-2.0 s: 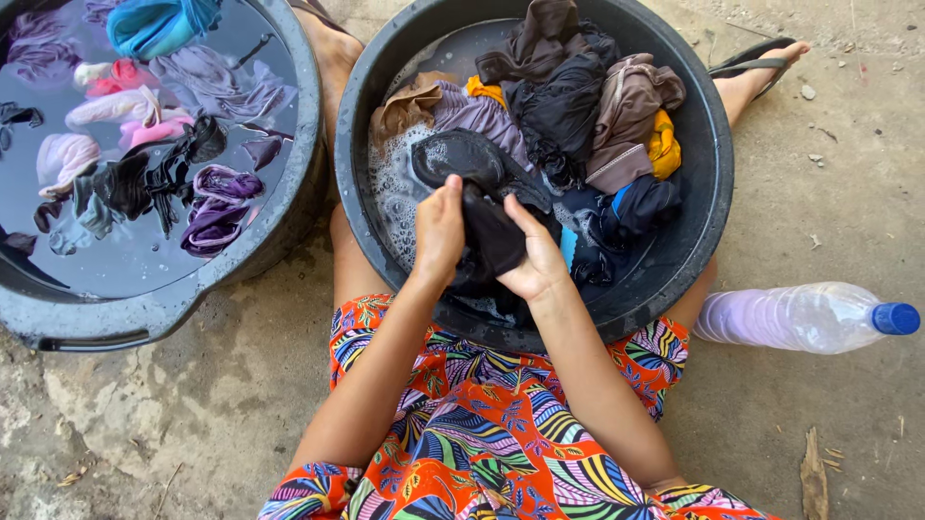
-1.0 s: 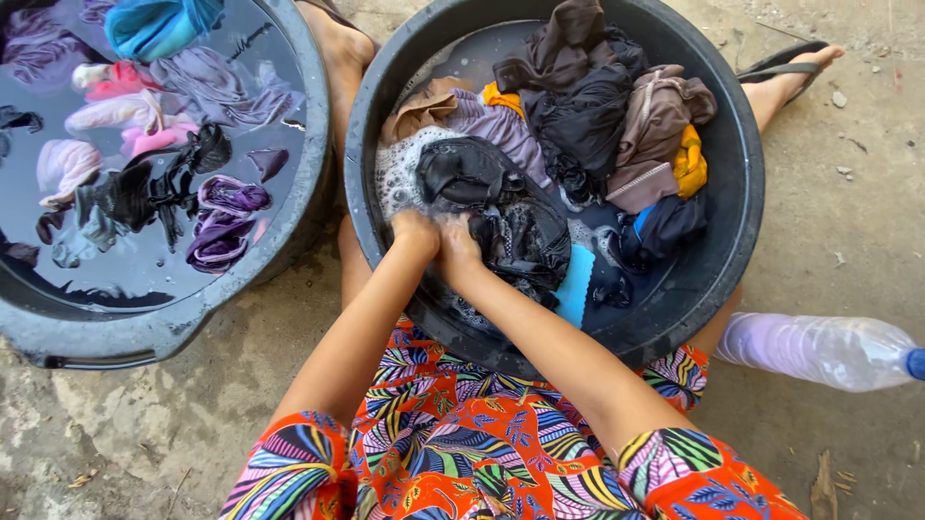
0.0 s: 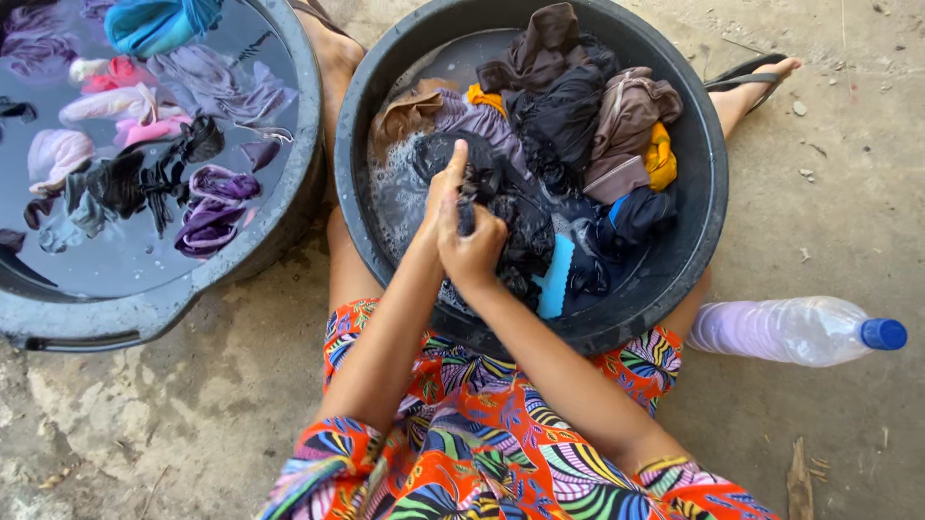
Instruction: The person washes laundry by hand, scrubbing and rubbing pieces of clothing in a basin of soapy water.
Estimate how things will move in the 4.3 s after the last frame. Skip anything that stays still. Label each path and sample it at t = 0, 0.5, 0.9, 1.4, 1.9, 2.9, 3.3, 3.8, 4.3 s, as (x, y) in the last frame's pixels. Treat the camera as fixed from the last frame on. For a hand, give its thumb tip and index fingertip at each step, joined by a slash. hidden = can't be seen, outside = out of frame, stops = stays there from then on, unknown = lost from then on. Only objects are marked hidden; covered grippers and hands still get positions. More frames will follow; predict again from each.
black satin underwear: (465, 220) (506, 185) (516, 147) (481, 185) (504, 193) (494, 193) (493, 181) (540, 182) (502, 155)
left hand: (470, 146)/(488, 169) (498, 154)/(522, 172) (500, 186)/(476, 210) (431, 132)/(455, 142) (489, 139)/(498, 168) (417, 178)/(495, 164) (457, 159)/(480, 185) (512, 132)/(534, 136) (478, 108)/(502, 111)
right hand: (488, 145)/(484, 175) (527, 117)/(511, 143) (572, 109)/(530, 119) (488, 206)/(500, 200) (524, 145)/(503, 177) (424, 199)/(442, 154) (476, 162)/(500, 179) (559, 151)/(515, 151) (512, 218)/(457, 212)

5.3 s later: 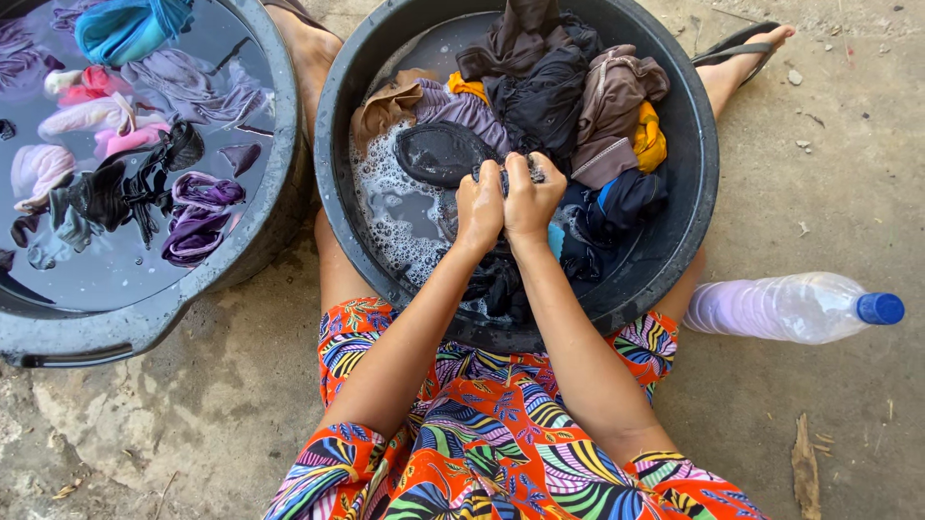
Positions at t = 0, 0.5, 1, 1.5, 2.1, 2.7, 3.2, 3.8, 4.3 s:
black satin underwear: (506, 175) (312, 156) (140, 207) (139, 231) stops
black cloth garment: hidden hidden hidden (447, 267) (491, 276) (447, 230) (462, 272) (440, 243) (491, 225)
left hand: (491, 166)/(501, 193) (276, 133)/(328, 127) (202, 209)/(164, 197) (428, 278)/(419, 220) (482, 267)/(468, 271) (410, 153)/(427, 179) (441, 287)/(456, 251) (420, 209)/(401, 181) (459, 186)/(446, 200)
right hand: (517, 157)/(517, 178) (300, 127)/(313, 113) (217, 205)/(200, 177) (436, 270)/(429, 241) (494, 322)/(509, 312) (483, 282)/(508, 208) (486, 282)/(482, 266) (446, 219)/(434, 206) (553, 204)/(547, 202)

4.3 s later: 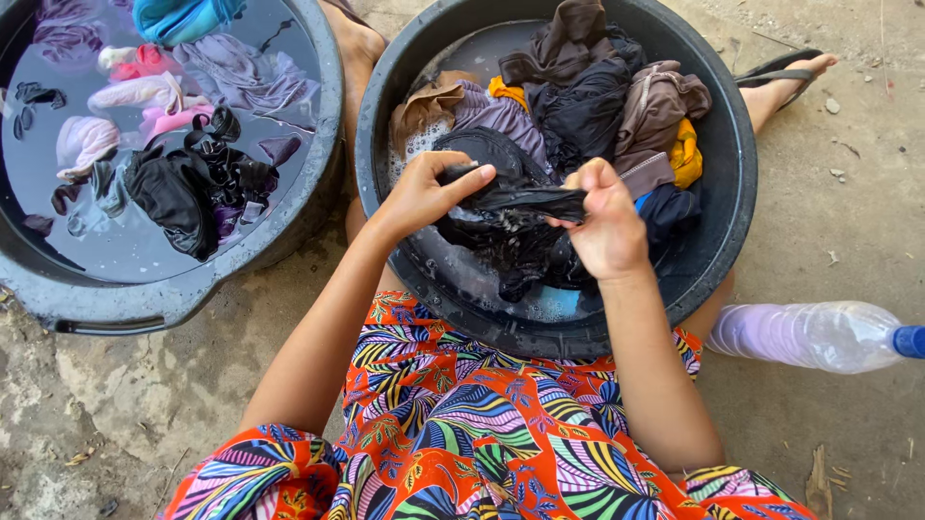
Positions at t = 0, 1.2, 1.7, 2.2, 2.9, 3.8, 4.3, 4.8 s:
black cloth garment: (517, 214) (510, 232) (507, 246) (509, 233) (516, 213) (519, 255) (525, 232) (530, 224)
left hand: (489, 172)/(473, 187) (483, 166)/(511, 197) (495, 160)/(515, 196) (464, 207)/(482, 203) (502, 151)/(531, 175) (498, 239)/(478, 257) (516, 187)/(535, 183) (502, 192)/(492, 215)
right hand: (583, 197)/(577, 195) (518, 139)/(530, 190) (507, 180)/(511, 214) (570, 286)/(582, 262) (488, 188)/(499, 216) (558, 276)/(559, 260) (564, 213)/(555, 222) (593, 243)/(597, 244)

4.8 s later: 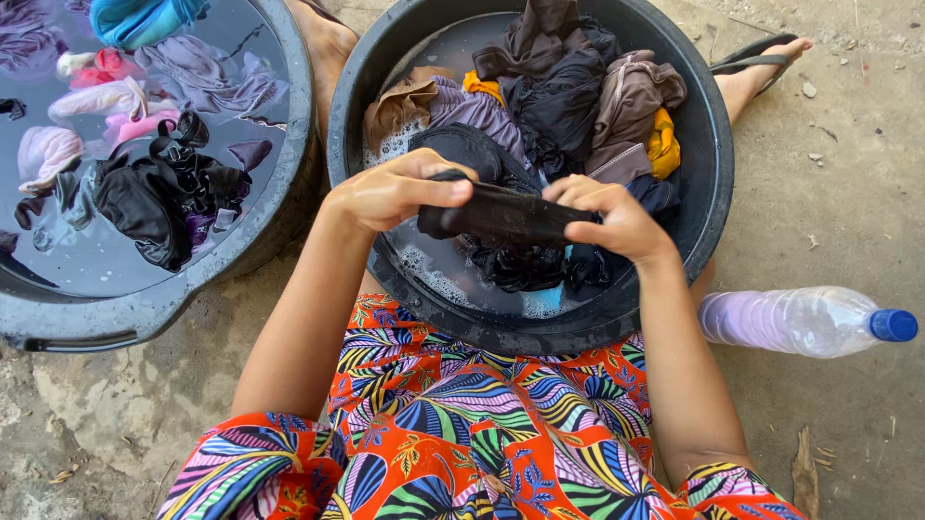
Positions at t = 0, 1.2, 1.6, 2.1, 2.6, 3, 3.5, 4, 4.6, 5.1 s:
black cloth garment: (509, 220) (529, 185) (490, 198) (517, 202) (488, 150) (465, 166) (467, 175) (500, 195) (459, 201) (464, 212)
left hand: (478, 189)/(470, 212) (456, 176)/(471, 186) (474, 173)/(489, 185) (500, 167)/(517, 186) (417, 163)/(429, 177) (470, 168)/(505, 183) (483, 161)/(502, 181) (485, 181)/(465, 204) (443, 180)/(474, 181) (471, 227)/(453, 223)
right hand: (573, 235)/(578, 236) (552, 151)/(544, 141) (450, 203)/(481, 229) (553, 150)/(519, 162) (584, 130)/(583, 128) (472, 186)/(490, 207) (522, 161)/(527, 199) (529, 167)/(517, 187) (446, 212)/(469, 238) (469, 189)/(491, 193)

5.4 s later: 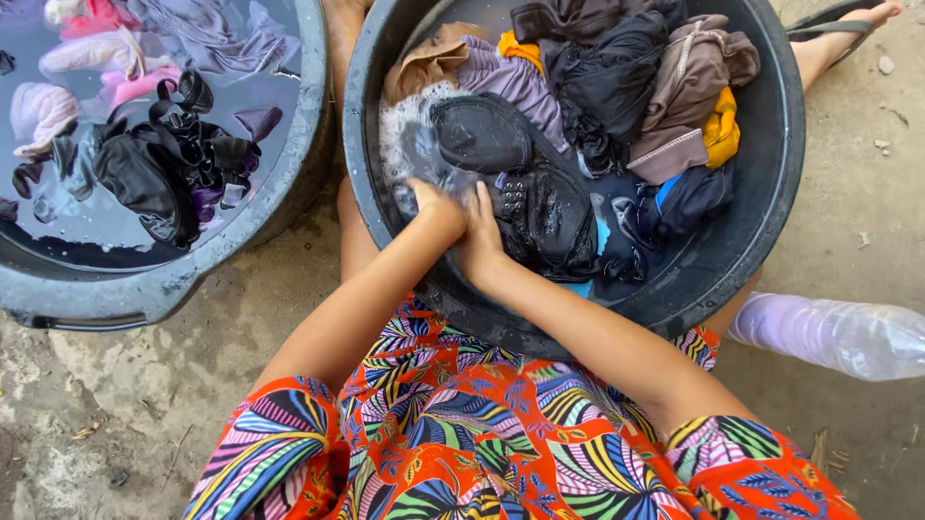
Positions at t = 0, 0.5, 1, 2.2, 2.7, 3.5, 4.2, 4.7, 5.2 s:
black cloth garment: (451, 209) (470, 207) (540, 255) (549, 209) (507, 263) (549, 223) (557, 224) (518, 207) (139, 169)
left hand: (457, 226)/(443, 202) (460, 184)/(453, 185) (576, 258)/(541, 244) (448, 171)/(555, 198) (529, 291)/(554, 245) (541, 215)/(548, 201) (538, 227)/(541, 205) (498, 228)/(493, 198) (218, 208)/(108, 168)
right hand: (447, 240)/(446, 199) (449, 240)/(464, 175) (511, 288)/(612, 206) (543, 200)/(553, 171) (519, 279)/(506, 188) (538, 246)/(545, 202) (535, 231)/(554, 203) (504, 239)/(520, 181) (200, 173)/(155, 125)

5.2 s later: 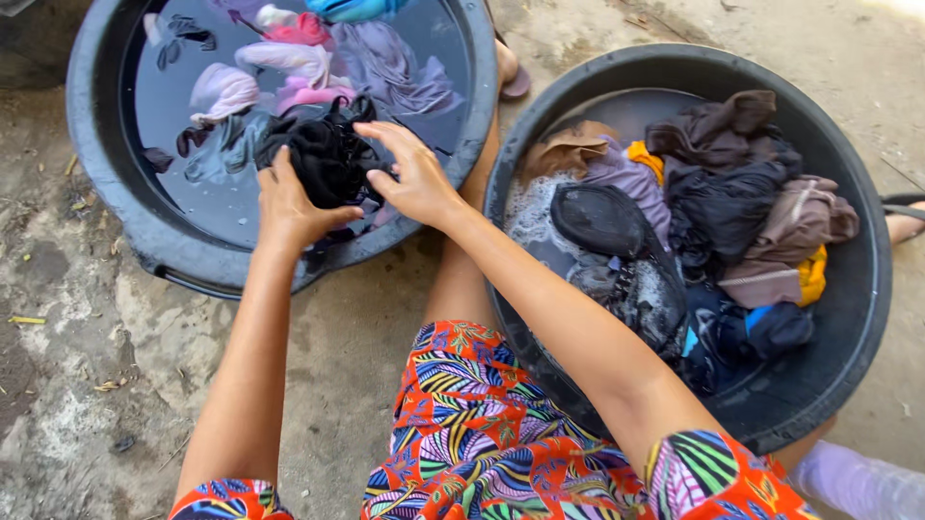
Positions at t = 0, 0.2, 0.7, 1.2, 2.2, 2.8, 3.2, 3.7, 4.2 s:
black cloth garment: (318, 156) (303, 184) stops
black padded bra: (624, 257) (624, 257) (624, 257) (631, 278) (677, 357) (663, 314) (571, 302) (581, 276) (631, 295)
left hand: (360, 205)/(289, 148) (436, 188)/(430, 169) (530, 273)/(536, 237) (526, 267)/(524, 257) (595, 243)/(610, 280) (603, 247)/(603, 220) (535, 238)/(524, 220) (540, 216)/(522, 186) (558, 204)/(572, 235)
right hand: (372, 175)/(359, 127) (528, 142)/(525, 141) (551, 319)/(546, 296) (538, 335)/(548, 312) (573, 332)/(594, 337) (606, 292)/(664, 250) (525, 273)/(536, 239) (563, 222)/(570, 224) (574, 292)/(591, 290)

